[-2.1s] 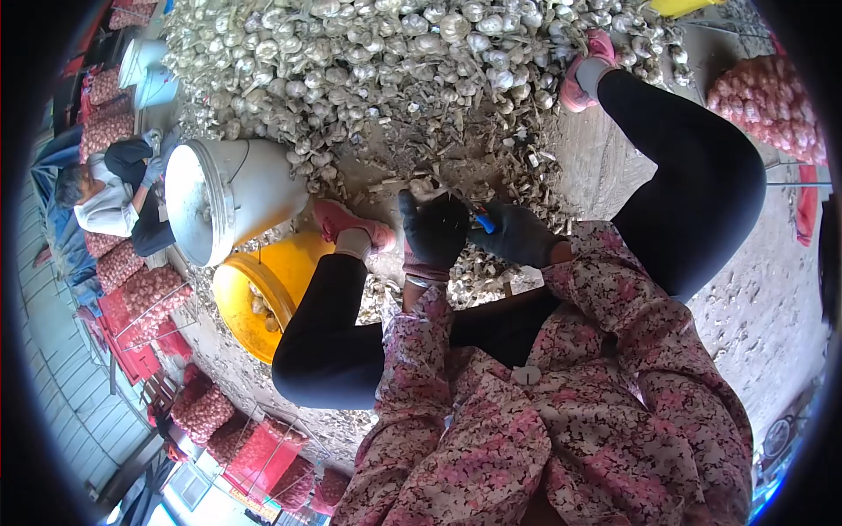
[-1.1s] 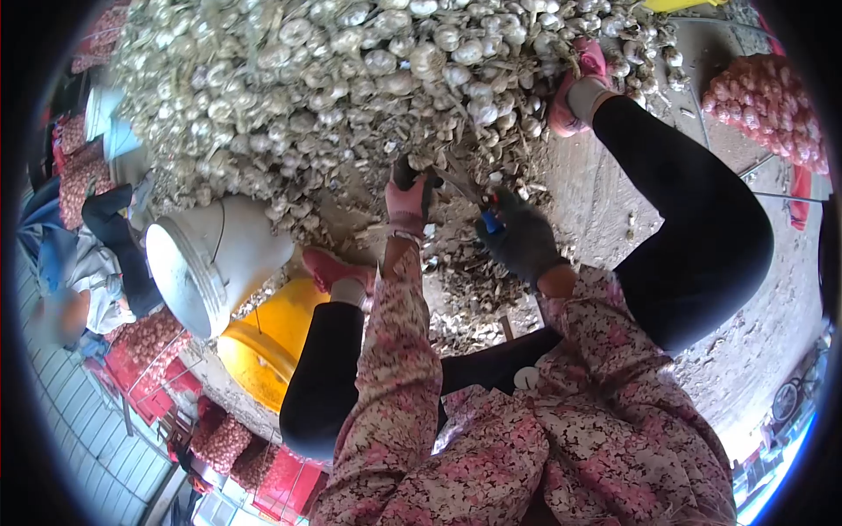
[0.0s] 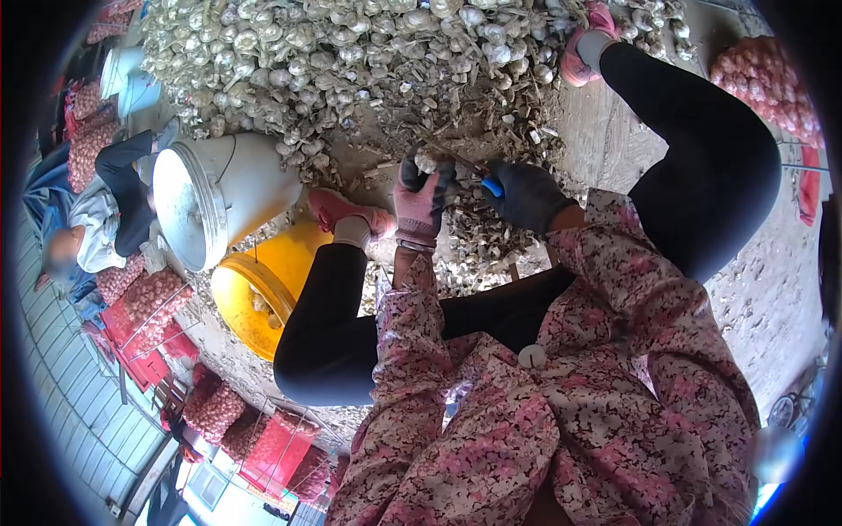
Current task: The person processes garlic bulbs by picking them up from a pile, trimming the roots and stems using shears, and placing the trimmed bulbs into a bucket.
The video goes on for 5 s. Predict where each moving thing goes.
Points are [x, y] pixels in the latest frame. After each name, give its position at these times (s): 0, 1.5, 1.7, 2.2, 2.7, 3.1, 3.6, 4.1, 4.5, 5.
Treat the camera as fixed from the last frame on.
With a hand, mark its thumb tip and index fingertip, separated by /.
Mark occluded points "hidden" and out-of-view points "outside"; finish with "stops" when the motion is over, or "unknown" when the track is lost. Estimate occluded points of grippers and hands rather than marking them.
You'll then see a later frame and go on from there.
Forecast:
shears with blue and red handles: [483, 178] [497, 129] [497, 118] [477, 131] [465, 199] [485, 181] [476, 197] [500, 162] [491, 146] [476, 159]
garlic bulb: hidden hidden hidden [393, 103] [418, 182] [444, 177] [416, 174] [381, 162] hidden hidden
garlic bulb: hidden hidden hidden hidden [412, 109] [412, 109] [412, 109] [412, 109] [419, 120] [429, 139]
left hand: [440, 175]/[420, 146] [328, 27]/[334, 32] outside [410, 107]/[389, 88] [442, 191]/[410, 168] [465, 188]/[439, 163] [403, 186]/[432, 177] [353, 150]/[373, 133] [427, 104]/[398, 118] [442, 146]/[418, 126]
right hand: [485, 192]/[496, 178] [481, 142]/[481, 152] [480, 134]/[479, 144] [480, 148]/[501, 101] [476, 222]/[482, 174] [493, 195]/[501, 178] [470, 222]/[478, 194] [481, 173]/[486, 181] [474, 159]/[483, 158] [487, 171]/[498, 134]

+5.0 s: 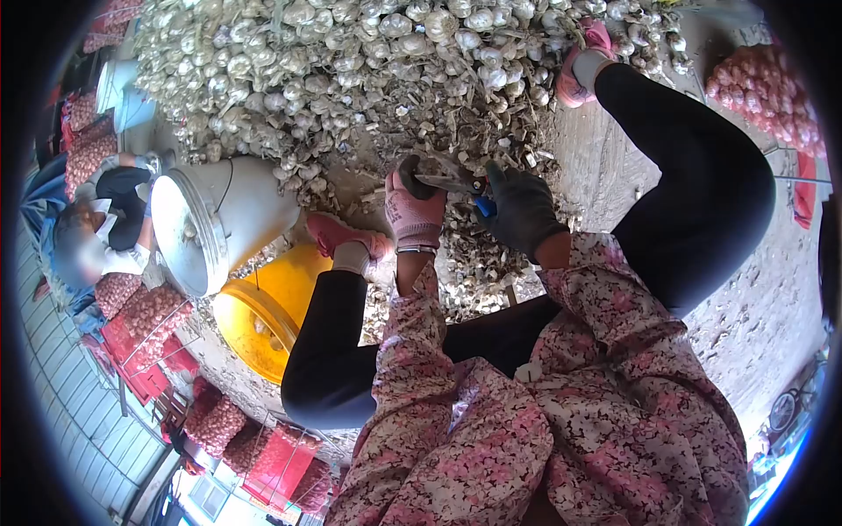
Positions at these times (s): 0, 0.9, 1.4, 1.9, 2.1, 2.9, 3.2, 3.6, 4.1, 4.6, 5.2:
shears with blue and red handles: [474, 192] [470, 221] [489, 214] [484, 205] [493, 184] [494, 164] [475, 181] [475, 221] [470, 221] [467, 232] [482, 215]
garlic bulb: [426, 171] [426, 201] [420, 235] [402, 239] [198, 260] hidden hidden hidden hidden hidden hidden
garlic bulb: hidden hidden hidden hidden hidden hidden [411, 143] [394, 207] [416, 208] [418, 209] [439, 220]
left hand: [440, 179]/[416, 158] [443, 212]/[421, 195] [426, 227]/[408, 206] [367, 221]/[390, 214] [186, 281]/[193, 236] [386, 32]/[392, 42] [415, 155]/[424, 146] [401, 211]/[394, 195] [434, 219]/[402, 190] [438, 217]/[411, 194] [458, 224]/[427, 200]
right hand: [484, 204]/[495, 166] [482, 235]/[488, 200] [485, 238]/[498, 210] [471, 228]/[478, 230] [479, 201]/[481, 208] [478, 181]/[485, 178] [466, 204]/[479, 172] [466, 243]/[472, 216] [479, 238]/[482, 200] [474, 255]/[481, 213] [491, 226]/[500, 209]

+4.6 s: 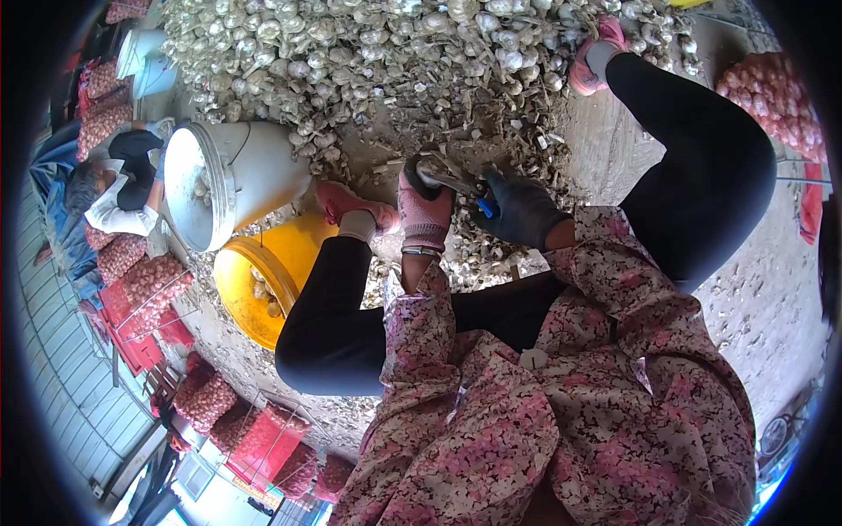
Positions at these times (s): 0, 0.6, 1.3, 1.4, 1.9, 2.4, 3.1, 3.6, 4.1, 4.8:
shears with blue and red handles: [476, 195] [492, 185] [497, 136] [495, 136] [503, 128] [481, 171] [474, 174] [516, 130] [519, 96] [485, 161]
garlic bulb: [430, 170] [449, 181] hidden hidden hidden hidden hidden hidden hidden hidden
garlic bulb: hidden hidden hidden hidden [407, 21] [433, 146] [426, 158] [332, 158] hidden hidden
left hand: [449, 178]/[424, 156] [468, 186]/[439, 161] [333, 76]/[330, 71] [373, 31]/[359, 22] [416, 30]/[400, 20] [445, 160]/[421, 133] [434, 172]/[426, 147] [326, 170]/[329, 147] [435, 22]/[442, 28] [397, 123]/[399, 121]
right hand: [482, 218]/[491, 177] [500, 195]/[509, 181] [481, 147]/[481, 158] [478, 153]/[484, 164] [483, 138]/[500, 120] [481, 188]/[490, 161] [485, 192]/[487, 141] [496, 136]/[495, 147] [502, 104]/[500, 118] [469, 177]/[483, 174]

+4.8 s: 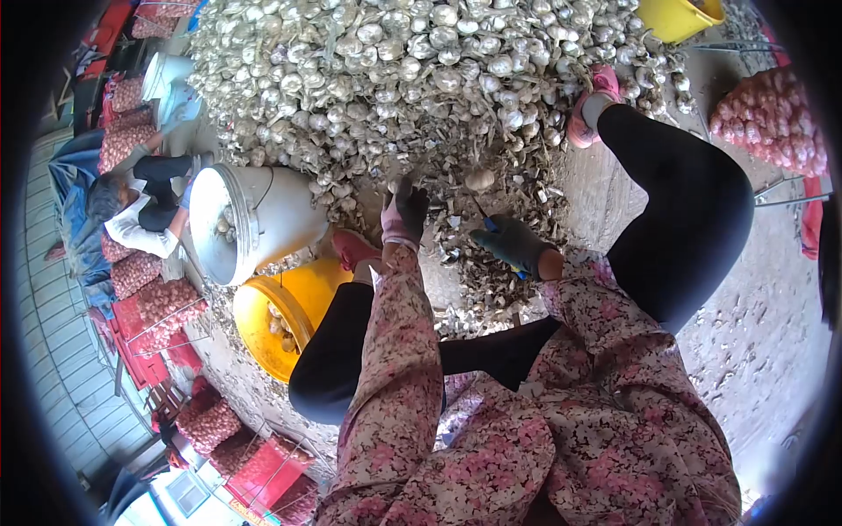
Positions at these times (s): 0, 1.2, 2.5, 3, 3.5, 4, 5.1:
shears with blue and red handles: [485, 218] [510, 188] [491, 254] [495, 225] [483, 247] [488, 203] [480, 238]
large tan garlic bulb: [480, 178] [480, 178] [446, 242] [423, 233] [415, 233] hidden hidden
left hand: [408, 182]/[410, 179] [347, 217]/[342, 211] [468, 256]/[436, 227] [427, 245]/[430, 225] [408, 242]/[416, 227] [357, 118]/[348, 106] [456, 232]/[428, 209]
right hand: [470, 235]/[485, 230] [493, 203]/[495, 206] [502, 270]/[506, 242] [489, 245]/[496, 240] [479, 270]/[486, 253] [474, 219]/[474, 228] [487, 254]/[496, 216]

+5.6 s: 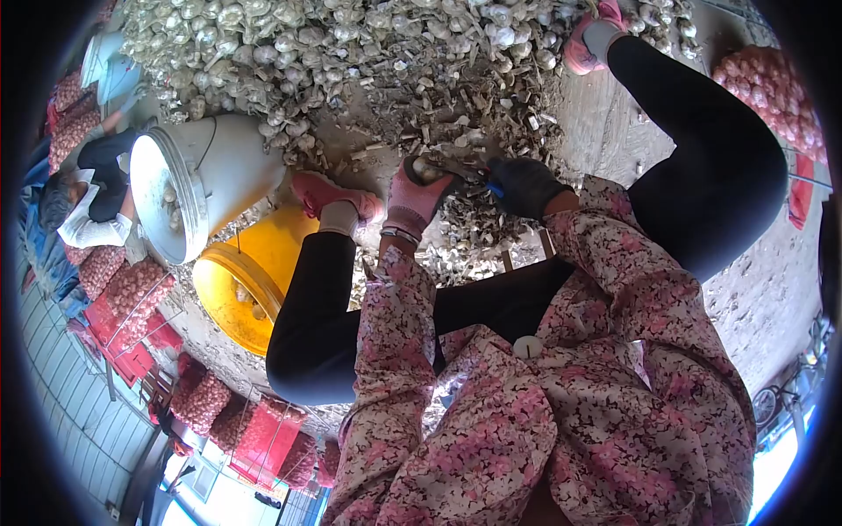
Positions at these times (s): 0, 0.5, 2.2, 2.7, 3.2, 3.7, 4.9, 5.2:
shears with blue and red handles: [482, 179] [491, 166] [451, 80] [409, 34] [468, 154] [459, 183] [483, 158] [485, 130]
garlic bulb: [428, 167] [384, 155] hidden hidden hidden hidden hidden hidden
garlic bulb: hidden hidden outside outside [406, 125] [394, 170] [189, 211] hidden
left hand: [450, 176]/[429, 157] [399, 170]/[411, 152] [312, 150]/[287, 134] [378, 104]/[406, 110] [370, 124]/[416, 125] [421, 178]/[381, 156] [210, 210]/[196, 195] [288, 60]/[288, 50]
right hand: [494, 192]/[495, 172] [482, 190]/[492, 175] [441, 94]/[456, 96] [401, 51]/[425, 64] [462, 177]/[473, 166] [474, 198]/[474, 152] [479, 182]/[489, 154] [468, 149]/[470, 154]

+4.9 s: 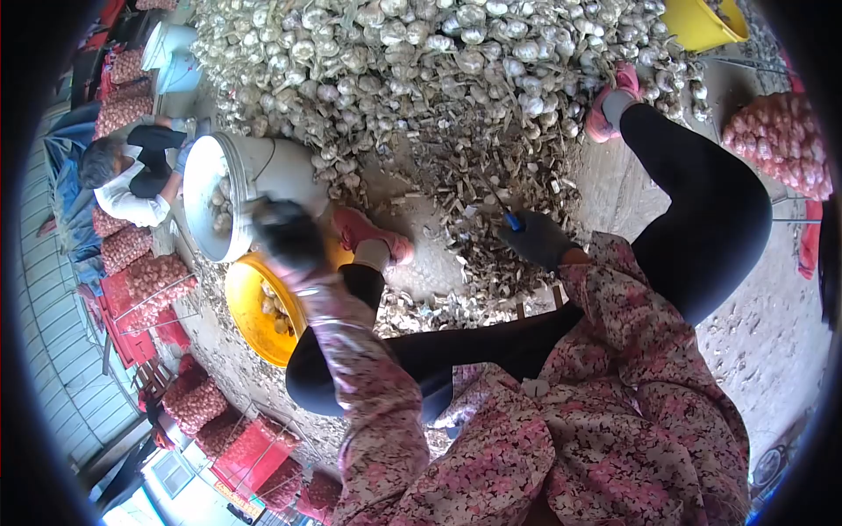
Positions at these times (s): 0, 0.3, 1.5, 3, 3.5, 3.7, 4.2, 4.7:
shears with blue and red handles: [507, 213] [510, 188] [488, 218] [506, 176] [475, 219] [478, 224] [489, 226] [483, 230]
garlic bulb: hidden hidden hidden [394, 64] [406, 192] [409, 205] [436, 213] [430, 213]
left hand: [271, 215]/[260, 199] [357, 105]/[357, 96] [448, 226]/[417, 186] [407, 75]/[399, 71] [423, 205]/[408, 180] [426, 220]/[414, 195] [452, 229]/[442, 201] [454, 230]/[437, 203]
right hand: [502, 233]/[512, 210] [495, 203]/[496, 208] [503, 235]/[508, 188] [495, 190]/[504, 179] [486, 233]/[491, 190] [486, 237]/[492, 195] [496, 241]/[498, 198] [491, 247]/[494, 201]

